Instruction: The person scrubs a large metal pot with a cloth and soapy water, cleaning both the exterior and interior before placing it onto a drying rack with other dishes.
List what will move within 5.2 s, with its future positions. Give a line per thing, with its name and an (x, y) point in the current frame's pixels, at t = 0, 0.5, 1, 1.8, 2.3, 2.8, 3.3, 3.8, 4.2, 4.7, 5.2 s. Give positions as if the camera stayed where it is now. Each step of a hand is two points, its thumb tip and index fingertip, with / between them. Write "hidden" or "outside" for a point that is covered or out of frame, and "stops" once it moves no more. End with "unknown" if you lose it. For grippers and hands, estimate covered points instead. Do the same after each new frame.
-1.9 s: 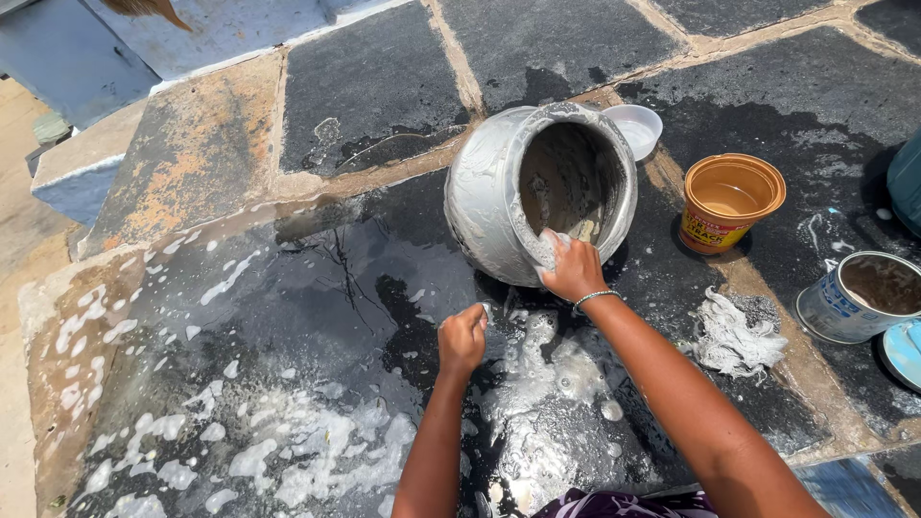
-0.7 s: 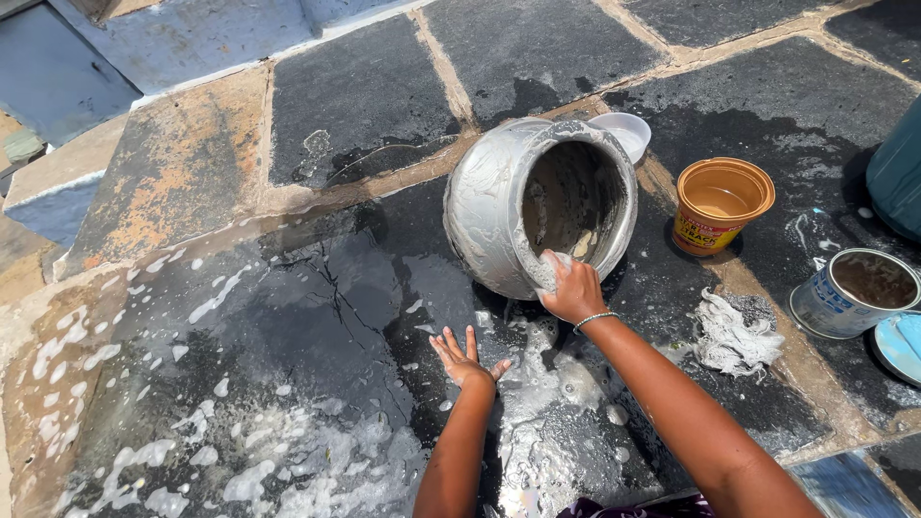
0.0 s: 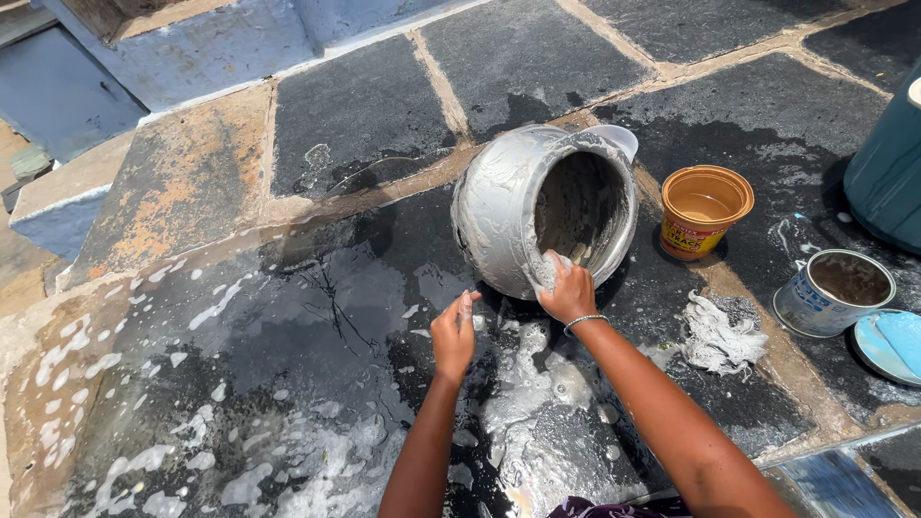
large round metal pot: (544, 210) (545, 239) (562, 234) (557, 231) (560, 245) (560, 236) (549, 237) (551, 231) (559, 239) stops
small soapy scrubbing cloth: (547, 269) (547, 284) (559, 318) (617, 289) (572, 325) (564, 314) (591, 307) (620, 284) (641, 268) hidden hidden
left hand: (468, 300)/(473, 296) (547, 212)/(559, 163) (583, 237)/(620, 197) (589, 235)/(620, 197) (583, 236)/(615, 197) (580, 229)/(603, 191) (581, 215)/(593, 169) (579, 216)/(587, 167) (591, 228)/(629, 192) (599, 231)/(638, 199) (599, 227)/(637, 192)
right hand: (537, 282)/(546, 252) (535, 294)/(537, 287) (572, 326)/(585, 332) (603, 303)/(614, 307) (567, 332)/(574, 335) (558, 322)/(560, 308) (578, 313)/(578, 289) (552, 295)/(563, 288) (622, 287)/(632, 279) (623, 272)/(624, 255) (614, 280)/(616, 264)

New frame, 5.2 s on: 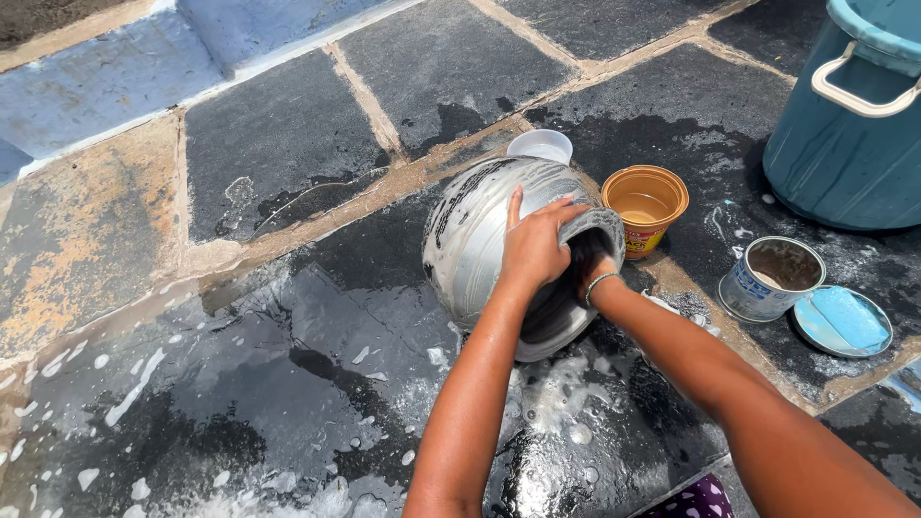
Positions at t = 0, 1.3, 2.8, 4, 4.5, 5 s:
large round metal pot: (520, 256) (512, 249) (524, 237) (523, 244) (533, 236) (514, 261)
small soapy scrubbing cloth: hidden hidden hidden (532, 300) (533, 322) (543, 334)
left hand: (554, 244)/(587, 205) (530, 233)/(521, 176) (549, 238)/(576, 204) (550, 240)/(572, 209) (561, 242)/(588, 208) (572, 226)/(559, 199)
right hand: (573, 285)/(572, 268) (516, 304)/(527, 280) (526, 319)/(519, 294) (524, 352)/(527, 339) (510, 335)/(510, 315) (517, 339)/(530, 302)

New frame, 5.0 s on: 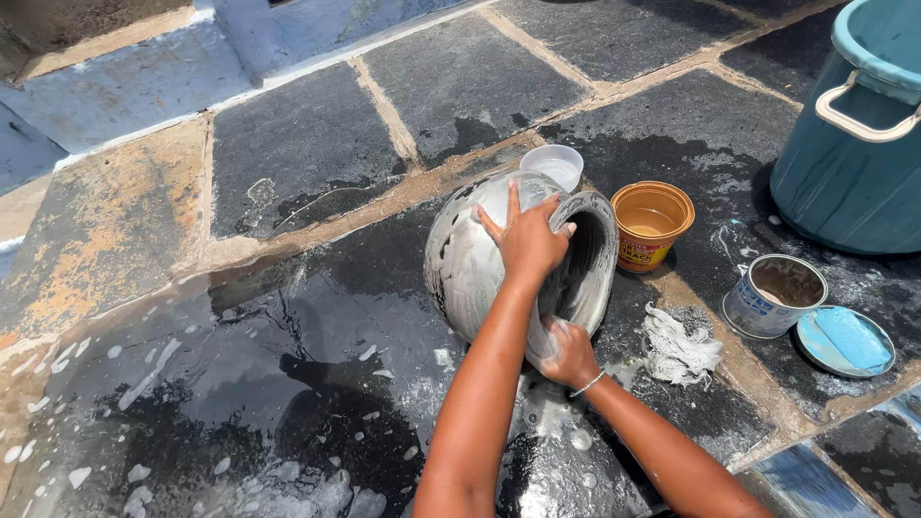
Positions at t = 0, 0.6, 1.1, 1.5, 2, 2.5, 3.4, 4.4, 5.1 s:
large round metal pot: (520, 265) (500, 270) (498, 262) (507, 256) (499, 240) (501, 247) (524, 220) (525, 218) (494, 261)
small soapy scrubbing cloth: (547, 338) (536, 336) (529, 335) (524, 334) (674, 282) (713, 287) hidden (712, 288) (705, 296)
orange plastic tub with yellow label: (651, 224) (651, 224) (651, 224) (651, 224) (651, 224) (651, 224) (653, 212) (679, 216) (679, 216)
left hand: (577, 232)/(566, 205) (539, 247)/(558, 213) (534, 241)/(553, 208) (538, 234)/(555, 199) (525, 196)/(523, 162) (509, 217)/(502, 184) (473, 222)/(435, 206) (459, 168)/(452, 187) (406, 251)/(404, 262)
right hand: (521, 342)/(534, 306) (553, 290)/(555, 268) (546, 294)/(542, 283) (528, 344)/(515, 335) (666, 305)/(657, 295) (703, 319)/(706, 285) (682, 214)/(696, 198) (706, 312)/(710, 281) (679, 304)/(677, 309)

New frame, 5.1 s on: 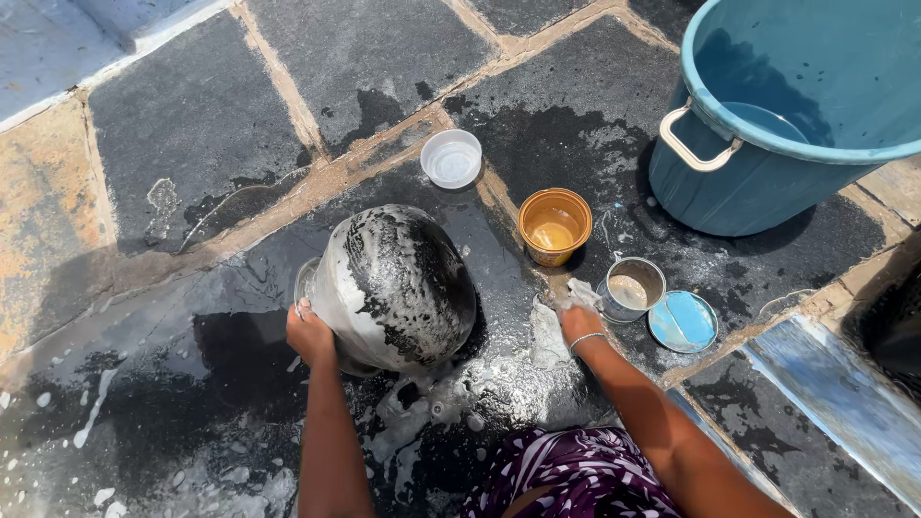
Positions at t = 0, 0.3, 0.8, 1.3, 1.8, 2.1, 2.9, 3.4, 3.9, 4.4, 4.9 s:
small soapy scrubbing cloth: (580, 295) (577, 287) (460, 260) (444, 251) (466, 265) (451, 225) (460, 269) (440, 209) (437, 241) (420, 228) (476, 264)
left hand: (301, 300)/(303, 305) (299, 298)/(297, 302) (301, 291)/(304, 294) (304, 284)/(296, 278) (307, 278)/(298, 273) (305, 276)/(296, 271) (308, 276)/(298, 270) (304, 269)/(297, 265) (306, 266)/(299, 262) (303, 257)/(297, 252) (298, 262)/(298, 266)
right hand: (558, 305)/(559, 306) (553, 297)/(550, 295) (457, 261)/(459, 244) (438, 261)/(432, 247) (465, 266)/(461, 251) (446, 218)/(441, 208) (464, 273)/(458, 255) (429, 204)/(425, 202) (444, 254)/(422, 242) (431, 243)/(407, 238) (466, 250)/(459, 248)

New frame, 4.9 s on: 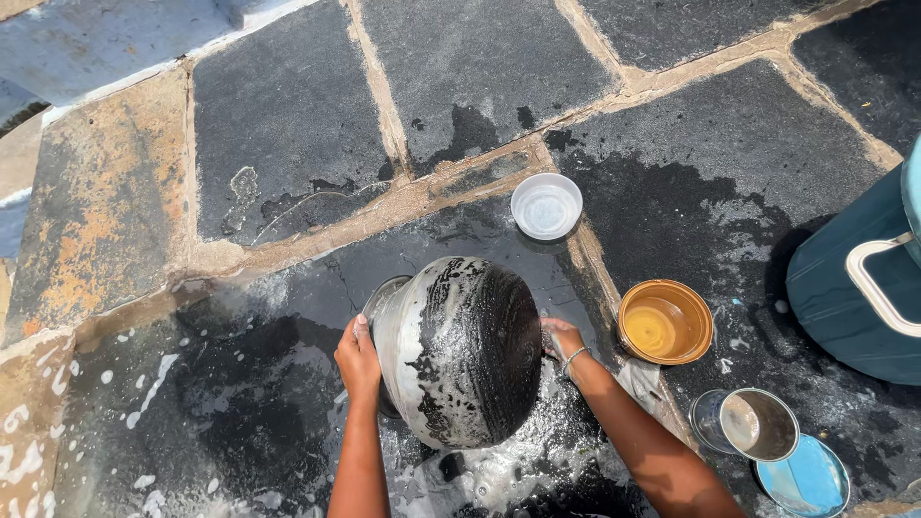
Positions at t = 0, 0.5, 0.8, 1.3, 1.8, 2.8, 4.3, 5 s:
large round metal pot: (456, 353) (459, 331) (459, 362) (435, 357) (432, 370) (429, 371) (428, 372) (426, 345)
small soapy scrubbing cloth: (550, 341) (543, 289) (509, 355) (506, 312) (493, 288) (487, 392) (448, 397) (529, 388)
left hand: (360, 321)/(359, 319) (397, 302)/(375, 299) (395, 290)/(388, 286) (345, 318)/(338, 313) (340, 336)/(333, 330) (327, 349)/(324, 348) (331, 367)/(331, 369) (325, 348)/(327, 347)
right hand: (542, 322)/(534, 317) (533, 286)/(530, 269) (507, 358)/(496, 339) (501, 310)/(499, 293) (484, 284)/(481, 275) (483, 393)/(483, 377) (437, 404)/(417, 391) (516, 381)/(513, 377)

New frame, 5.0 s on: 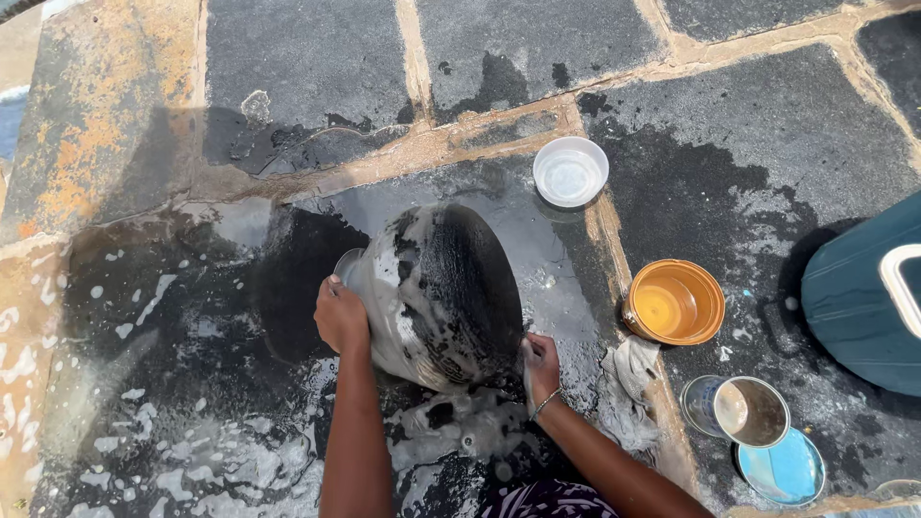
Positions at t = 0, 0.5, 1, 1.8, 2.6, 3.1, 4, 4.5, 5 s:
large round metal pot: (435, 296) (478, 283) (490, 282) (510, 293) (514, 309) (510, 305) (504, 258) (478, 273) (494, 279)
small soapy scrubbing cloth: (528, 353) (605, 343) hidden hidden hidden hidden hidden hidden hidden
orange plastic tub with yellow label: (673, 302) (673, 302) (673, 302) (673, 302) (673, 302) (673, 302) (673, 302) (646, 299) (550, 227)
left hand: (335, 284)/(335, 284) (405, 241)/(390, 233) (410, 264)/(385, 265) (448, 254)/(418, 247) (470, 255)/(451, 233) (493, 239)/(481, 242) (483, 250)/(482, 223) (408, 256)/(404, 225) (458, 205)/(457, 195)
right hand: (517, 343)/(514, 340) (596, 332)/(601, 323) (683, 280)/(667, 280) (682, 250)/(677, 266) (516, 225)/(522, 202) (607, 245)/(600, 237) (598, 253)/(622, 215) (653, 318)/(649, 296) (551, 272)/(563, 243)

